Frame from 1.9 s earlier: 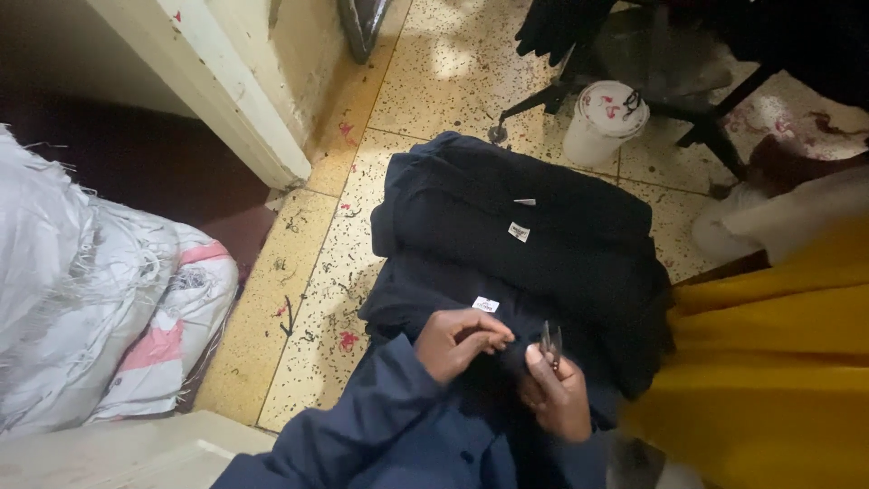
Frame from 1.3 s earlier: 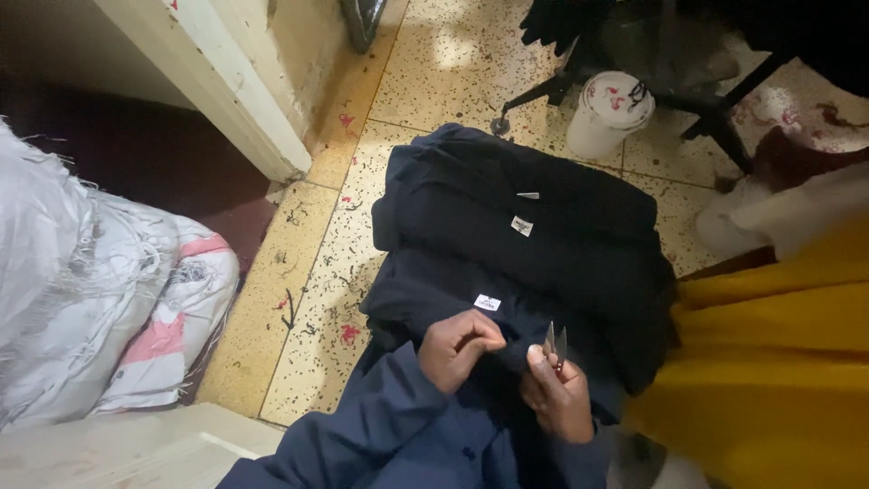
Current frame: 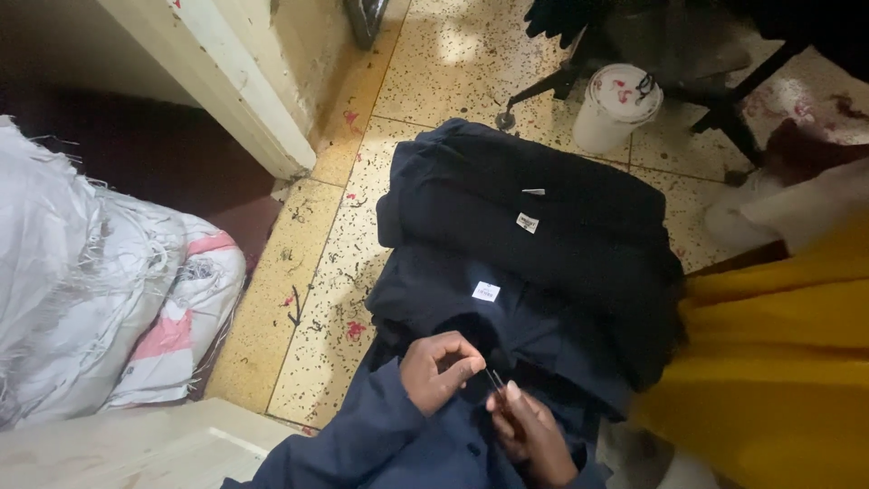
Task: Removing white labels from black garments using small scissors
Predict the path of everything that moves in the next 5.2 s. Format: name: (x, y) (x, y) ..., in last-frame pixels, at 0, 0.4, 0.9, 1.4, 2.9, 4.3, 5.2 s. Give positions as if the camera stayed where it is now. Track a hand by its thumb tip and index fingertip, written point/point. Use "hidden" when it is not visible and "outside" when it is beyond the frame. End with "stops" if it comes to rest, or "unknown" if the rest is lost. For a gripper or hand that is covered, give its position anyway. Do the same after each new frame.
small thread snips: (498, 386) (498, 379) (518, 382) (463, 320) (441, 340) (455, 331) (485, 341)
dark navy garment with white label: (509, 322) (509, 323) (500, 326) (469, 327) (471, 322) (478, 320) (484, 322)
left hand: (482, 359)/(479, 369) (486, 364)/(485, 376) (320, 276)/(323, 278) (403, 332)/(409, 315) (393, 334)/(389, 342) (260, 292)/(247, 271) (437, 355)/(423, 338)
right hand: (510, 382)/(487, 408) (508, 371)/(487, 394) (526, 381)/(505, 390) (475, 335)/(465, 316) (414, 345)/(417, 352) (442, 333)/(432, 336) (466, 346)/(458, 353)

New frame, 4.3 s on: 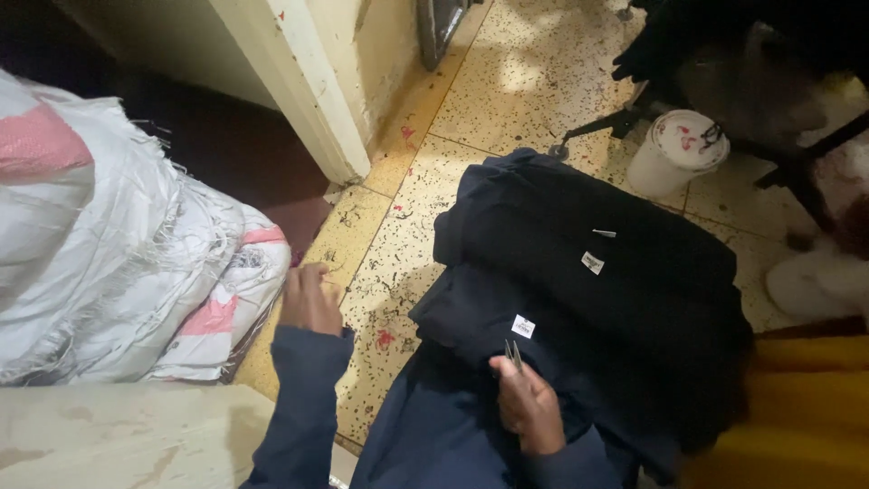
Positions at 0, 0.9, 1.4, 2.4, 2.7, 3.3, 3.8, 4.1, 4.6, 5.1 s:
small thread snips: (516, 361) (543, 375) (536, 378) (547, 343) (526, 339) (534, 368) (541, 362) (551, 360) (520, 365) (528, 367)
dark navy garment with white label: (540, 353) (544, 356) (548, 352) (534, 340) stops
left hand: (335, 293)/(327, 271) (493, 382)/(480, 362) (474, 344)/(472, 337) (487, 328)/(488, 335) (485, 326)/(492, 324) (499, 343)/(494, 324) (492, 336)/(498, 326) (486, 331)/(490, 323) (487, 331)/(492, 323) (488, 335)/(495, 330)
right hand: (503, 361)/(490, 361) (523, 377)/(513, 383) (514, 371)/(504, 370) (534, 341)/(557, 302) (512, 343)/(508, 318) (517, 352)/(514, 347) (522, 361)/(518, 365) (530, 353)/(525, 361) (498, 374)/(514, 356) (509, 374)/(522, 358)

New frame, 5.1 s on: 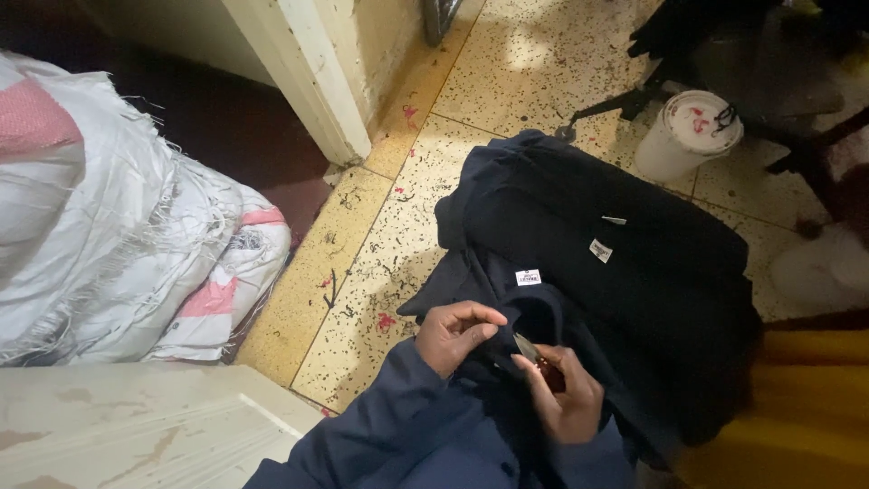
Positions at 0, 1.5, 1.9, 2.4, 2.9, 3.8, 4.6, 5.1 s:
small thread snips: (536, 359) (677, 411) (718, 426) (774, 446) (755, 423) (728, 414) (726, 424) (761, 399)
dark navy garment with white label: (540, 333) (545, 340) (570, 351) (593, 364) (578, 354) (568, 343) (576, 351) (591, 302)
left hand: (496, 326)/(504, 321) (487, 318)/(489, 300) (446, 305)/(450, 286) (495, 336)/(493, 300) (429, 290)/(443, 278) (436, 294)/(443, 285) (426, 268)/(425, 267) (423, 175)/(427, 183)
right hand: (516, 366)/(531, 350) (658, 397)/(661, 394) (642, 420)/(659, 410) (757, 435)/(775, 433) (741, 409)/(752, 403) (713, 400)/(716, 390) (711, 415)/(709, 402) (763, 372)/(744, 367)

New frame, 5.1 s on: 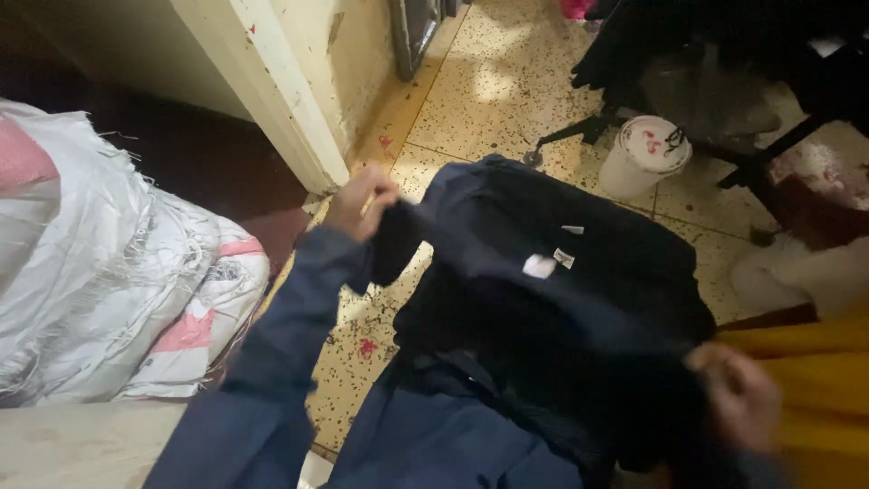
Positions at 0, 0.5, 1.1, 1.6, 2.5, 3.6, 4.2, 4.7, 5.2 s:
small thread snips: (710, 387) (739, 356) (603, 423) (543, 409) (586, 446) (577, 413) (541, 417) stops
dark navy garment with white label: (546, 302) (561, 275) (559, 255) stops
plain dark navy garment: (502, 360) (502, 360) (567, 370) (556, 362) stops
left hand: (389, 192)/(392, 200) (440, 226)/(444, 211) (527, 400)/(534, 371) (523, 403)/(527, 369) (516, 375)/(520, 381) (521, 392)/(529, 371) (509, 377)/(511, 382) stops
right hand: (707, 361)/(693, 359) (717, 336)/(738, 336) (574, 411)/(574, 393) (550, 417)/(540, 405) (551, 429)/(553, 422) (558, 417)/(564, 406) (520, 427)/(537, 414) (518, 429)/(535, 421) (519, 424)/(531, 419)

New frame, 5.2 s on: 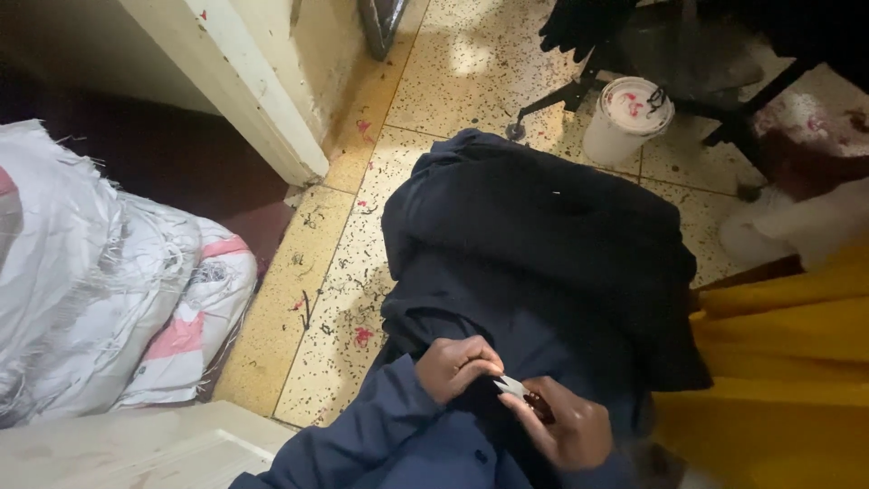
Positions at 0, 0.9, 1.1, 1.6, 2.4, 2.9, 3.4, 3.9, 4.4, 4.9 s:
small thread snips: (524, 394) (524, 380) (520, 375) (518, 378) (529, 344) (521, 352) (529, 351) (545, 386) (533, 381) (556, 390)
plain dark navy garment: (530, 340) (534, 334) (532, 334) (531, 334) (531, 320) (525, 322) (519, 322) (519, 332) (514, 329) (521, 332)
left hand: (495, 363)/(498, 368) (497, 355)/(502, 349) (498, 358)/(499, 352) (497, 364)/(499, 359) (494, 338)/(506, 332) (497, 351)/(505, 345) (493, 353)/(504, 350) (482, 346)/(493, 339) (488, 356)/(494, 348) (475, 341)/(477, 353)
right hand: (506, 403)/(518, 397) (506, 384)/(516, 383) (503, 379)/(517, 377) (507, 383)/(516, 383) (517, 356)/(529, 348) (506, 361)/(526, 355) (526, 354)/(538, 359) (524, 389)/(536, 379) (514, 371)/(525, 355) (527, 386)/(525, 396)

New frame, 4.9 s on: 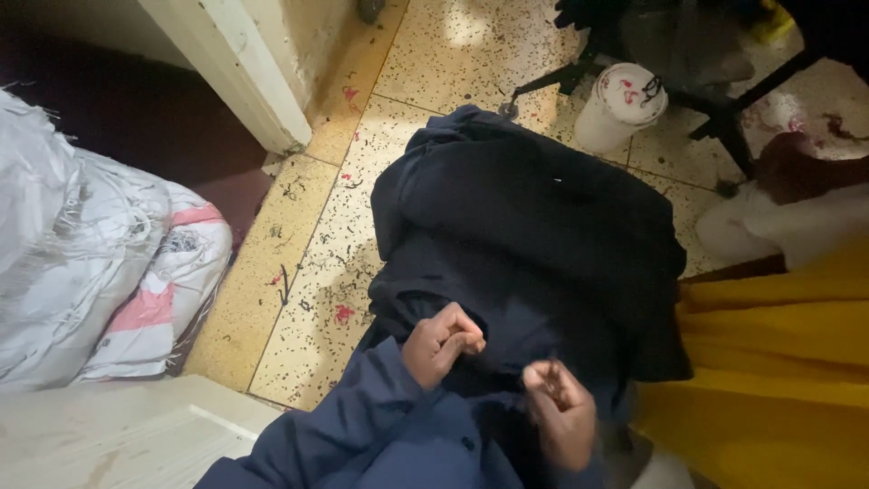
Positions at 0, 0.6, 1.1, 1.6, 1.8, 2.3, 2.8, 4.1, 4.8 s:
small thread snips: (553, 382) (512, 362) (507, 334) (542, 346) (543, 351) (536, 359) (529, 379) (544, 364) (505, 382)
left hand: (475, 331)/(476, 343) (477, 338)/(476, 346) (485, 385)/(486, 385) (454, 323)/(467, 328) (477, 341)/(491, 340) (484, 345)/(484, 354) (476, 347)/(478, 359) (359, 263)/(366, 270) (407, 257)/(415, 261)
right hand: (523, 377)/(521, 387) (502, 355)/(505, 350) (488, 332)/(490, 350) (520, 348)/(525, 365) (521, 352)/(529, 377) (514, 362)/(520, 380) (511, 376)/(523, 369) (521, 365)/(523, 374) (494, 378)/(494, 393)

